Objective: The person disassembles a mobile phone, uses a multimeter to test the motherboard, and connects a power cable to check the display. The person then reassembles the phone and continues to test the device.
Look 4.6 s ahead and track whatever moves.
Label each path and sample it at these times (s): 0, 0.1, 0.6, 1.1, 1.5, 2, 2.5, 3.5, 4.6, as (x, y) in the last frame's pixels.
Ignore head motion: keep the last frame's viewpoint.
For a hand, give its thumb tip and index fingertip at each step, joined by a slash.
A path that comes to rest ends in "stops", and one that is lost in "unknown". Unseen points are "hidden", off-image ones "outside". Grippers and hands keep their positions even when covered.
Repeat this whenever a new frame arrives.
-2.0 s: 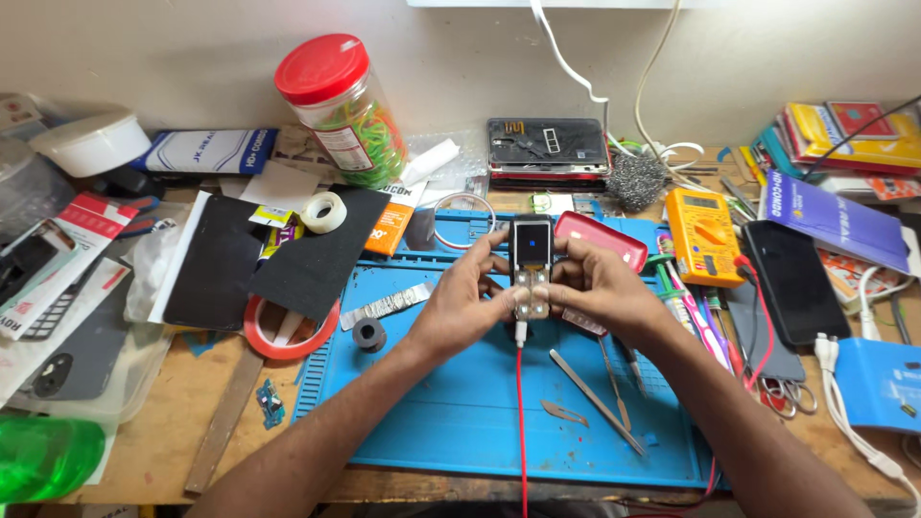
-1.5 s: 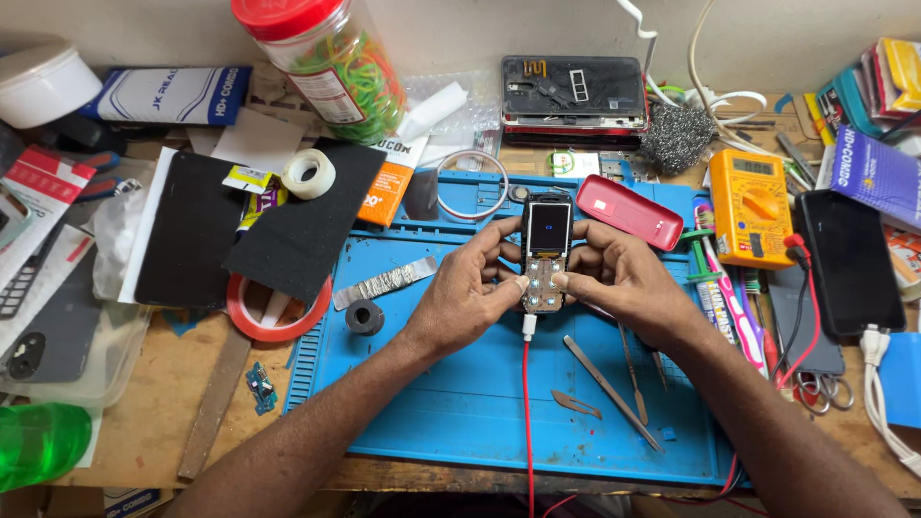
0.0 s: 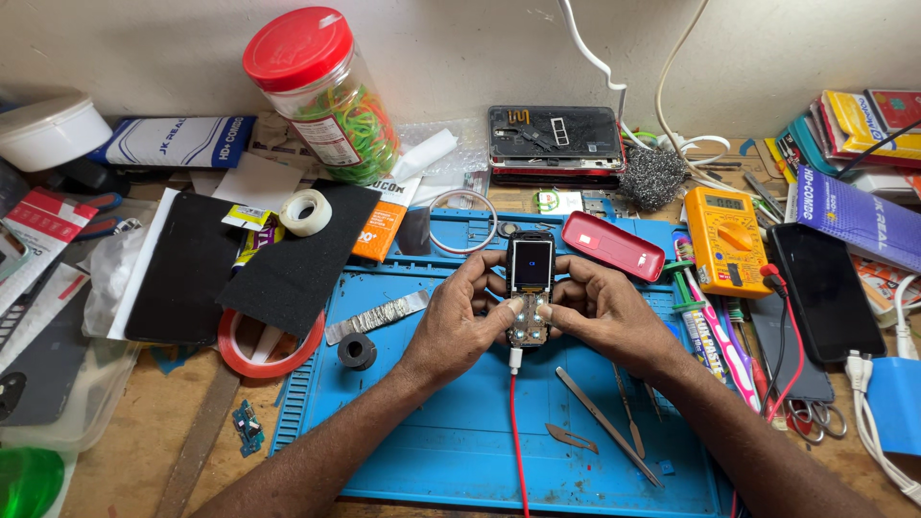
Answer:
black keypad phone body with exposed board: (530, 288) (531, 291) (546, 312) (548, 317) (545, 312) (542, 314) (542, 313) (520, 290) (515, 284)
red phone front housing with white keypad: (588, 327) (588, 327) (588, 327) (588, 327) (588, 327) (588, 327) (588, 327) (588, 327) (620, 242)
left hand: (518, 304)/(515, 262) (523, 307)/(517, 263) (538, 329)/(540, 287) (538, 331)/(540, 289) (538, 328)/(536, 289) (522, 305)/(532, 289) (532, 325)/(531, 288) (513, 305)/(510, 259) (512, 299)/(503, 257)
right hand: (540, 312)/(530, 281) (541, 308)/(530, 278) (564, 266)/(557, 261) (560, 264)/(551, 262) (576, 262)/(549, 253) (554, 291)/(545, 258) (553, 287)/(543, 252) (636, 259)/(644, 249) (621, 265)/(629, 213)

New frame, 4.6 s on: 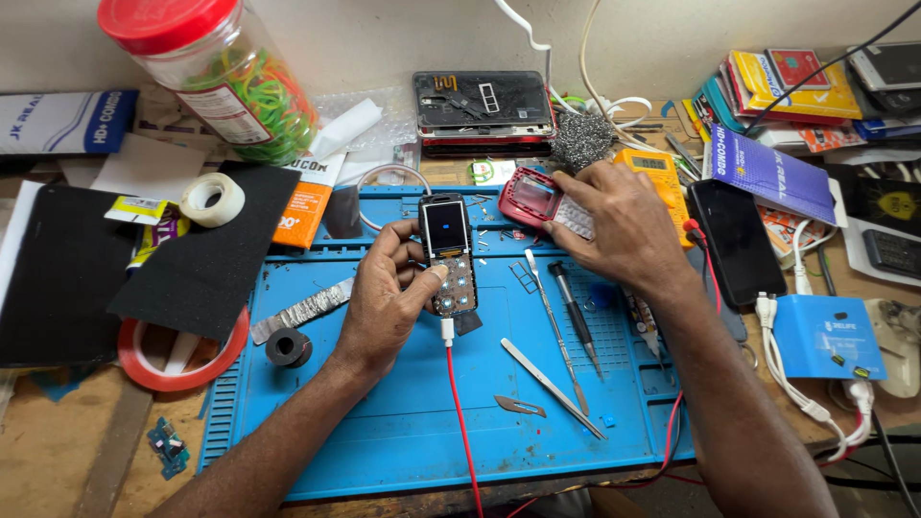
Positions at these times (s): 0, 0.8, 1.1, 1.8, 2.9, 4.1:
black keypad phone body with exposed board: (448, 256) (447, 256) (456, 255) (463, 255) stops
right hand: (552, 230)/(557, 177) (657, 198)/(674, 194) (651, 198)/(668, 198) (653, 195)/(673, 202) (657, 192)/(673, 188) (476, 290)/(478, 286)

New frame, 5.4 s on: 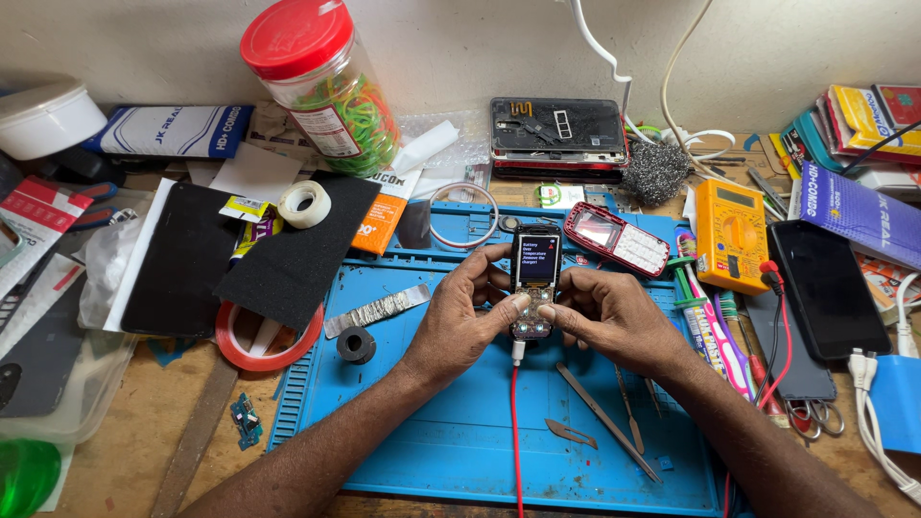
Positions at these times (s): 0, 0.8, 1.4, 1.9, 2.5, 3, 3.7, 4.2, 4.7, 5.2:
right hand: (544, 316)/(541, 306) (542, 315)/(543, 311) (542, 316)/(544, 312) (557, 302)/(543, 305) (559, 311)/(542, 308) (555, 309)/(541, 306) (555, 302)/(542, 307) (554, 302)/(544, 308) (554, 304)/(541, 305) (551, 309)/(547, 311)

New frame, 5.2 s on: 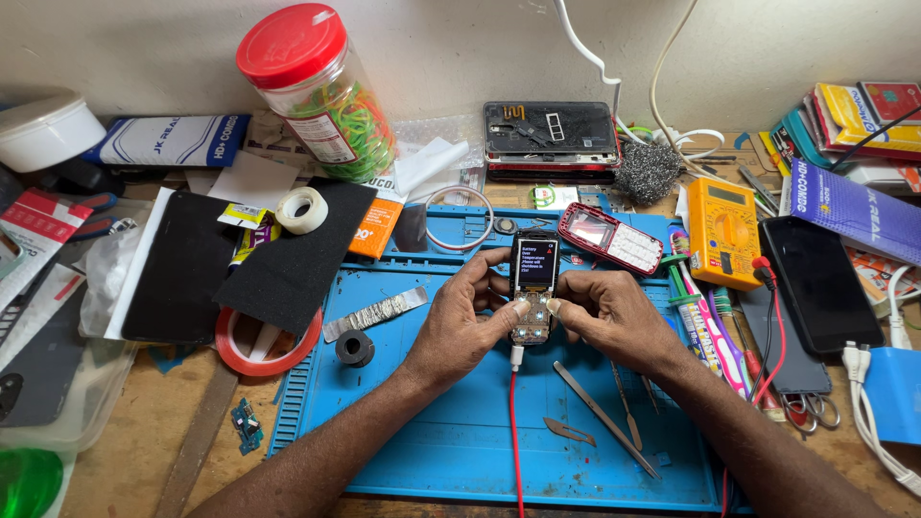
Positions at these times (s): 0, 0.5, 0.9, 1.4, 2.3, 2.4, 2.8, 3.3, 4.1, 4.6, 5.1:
black keypad phone body with exposed board: (534, 286) (535, 287) (535, 287) (534, 288) (535, 287) (535, 287) (534, 286) (502, 254) (515, 259) (495, 287) (507, 286)
red charging cable with white plug: (514, 430) (514, 430) (514, 430) (514, 430) (514, 430) (514, 430) (514, 430) (528, 408) (533, 444) stops
left hand: (527, 308)/(517, 254) (528, 308)/(516, 254) (527, 307)/(517, 254) (526, 309)/(516, 254) (527, 307)/(518, 254) (526, 306)/(516, 254) (525, 306)/(517, 254) (499, 272)/(492, 246) (507, 276)/(512, 243) (465, 254)/(518, 267) (484, 259)/(522, 286)
right hand: (550, 307)/(545, 310) (552, 308)/(542, 307) (552, 309)/(545, 310) (552, 308)/(546, 311) (551, 308)/(546, 311) (551, 308)/(546, 311) (549, 307)/(547, 311) (518, 326)/(517, 350) (542, 286)/(540, 249) (535, 307)/(528, 271) (535, 320)/(522, 267)

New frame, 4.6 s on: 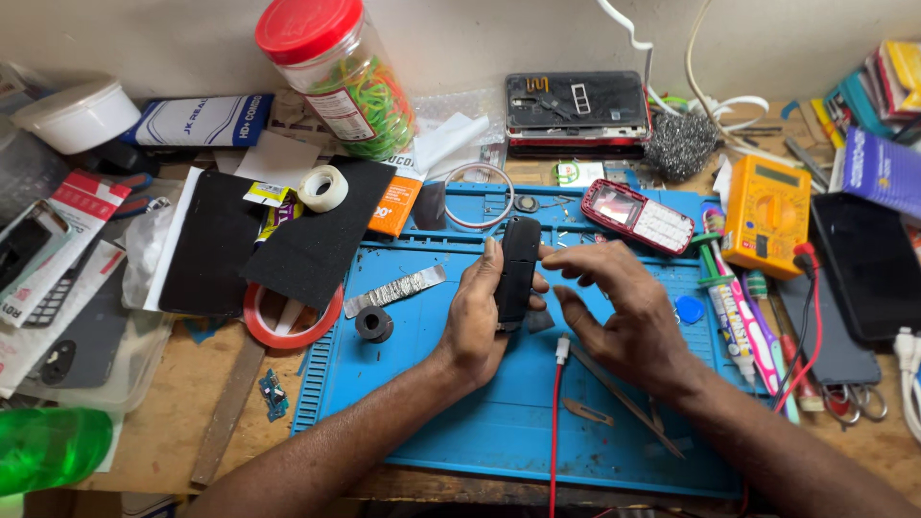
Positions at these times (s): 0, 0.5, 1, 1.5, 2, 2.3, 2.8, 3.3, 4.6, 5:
black keypad phone body with exposed board: (517, 273) (528, 273) (495, 260) (505, 260) (524, 267) (501, 286) (503, 282) (509, 290) (509, 295) (507, 298)
metal tweezers: (627, 403) (627, 403) (627, 403) (627, 403) (627, 403) (627, 403) (627, 403) (627, 403) (571, 329) (559, 320)
left hand: (485, 240)/(541, 253) (503, 246)/(545, 273) (455, 226)/(511, 224) (496, 233)/(509, 203) (491, 241)/(533, 226) (463, 237)/(493, 218) (457, 231)/(498, 213) (467, 238)/(502, 226) (469, 248)/(504, 225) (466, 248)/(510, 231)
right hand: (558, 295)/(549, 258) (558, 308)/(543, 253) (611, 249)/(600, 211) (534, 333)/(530, 271) (556, 297)/(542, 261) (614, 363)/(593, 342) (612, 417)/(624, 382) (641, 410)/(625, 353) (554, 318)/(568, 310) (556, 314)/(571, 305)

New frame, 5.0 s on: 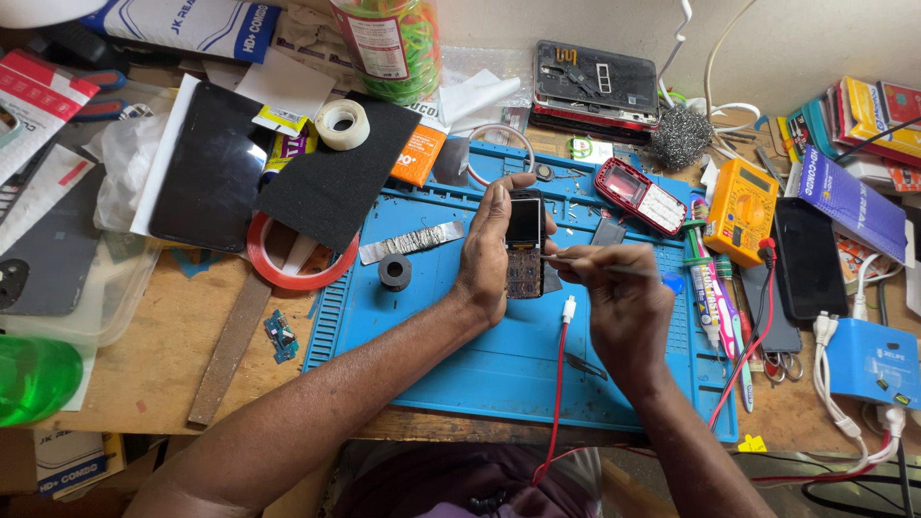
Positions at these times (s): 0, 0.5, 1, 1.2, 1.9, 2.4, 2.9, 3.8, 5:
black keypad phone body with exposed board: (522, 245) (527, 233) (527, 230) (530, 226) (521, 229) (529, 228) (522, 225) (516, 238) (544, 255)
metal tweezers: (600, 266) (607, 272) (592, 284) (554, 324) (600, 312) (606, 275) (612, 323) (609, 313) (589, 282)
left hand: (495, 187)/(535, 180) (480, 182)/(531, 162) (480, 184)/(541, 178) (479, 185)/(518, 177) (471, 187)/(518, 176) (477, 186)/(526, 176) (467, 186)/(513, 172) (464, 180)/(537, 187) (512, 193)/(577, 215)
right hand: (579, 264)/(594, 258) (585, 269)/(588, 260) (558, 275)/(560, 266) (535, 301)/(531, 289) (555, 287)/(558, 278) (577, 268)/(582, 261) (567, 283)/(574, 275) (577, 293)/(578, 286) (556, 274)/(575, 214)

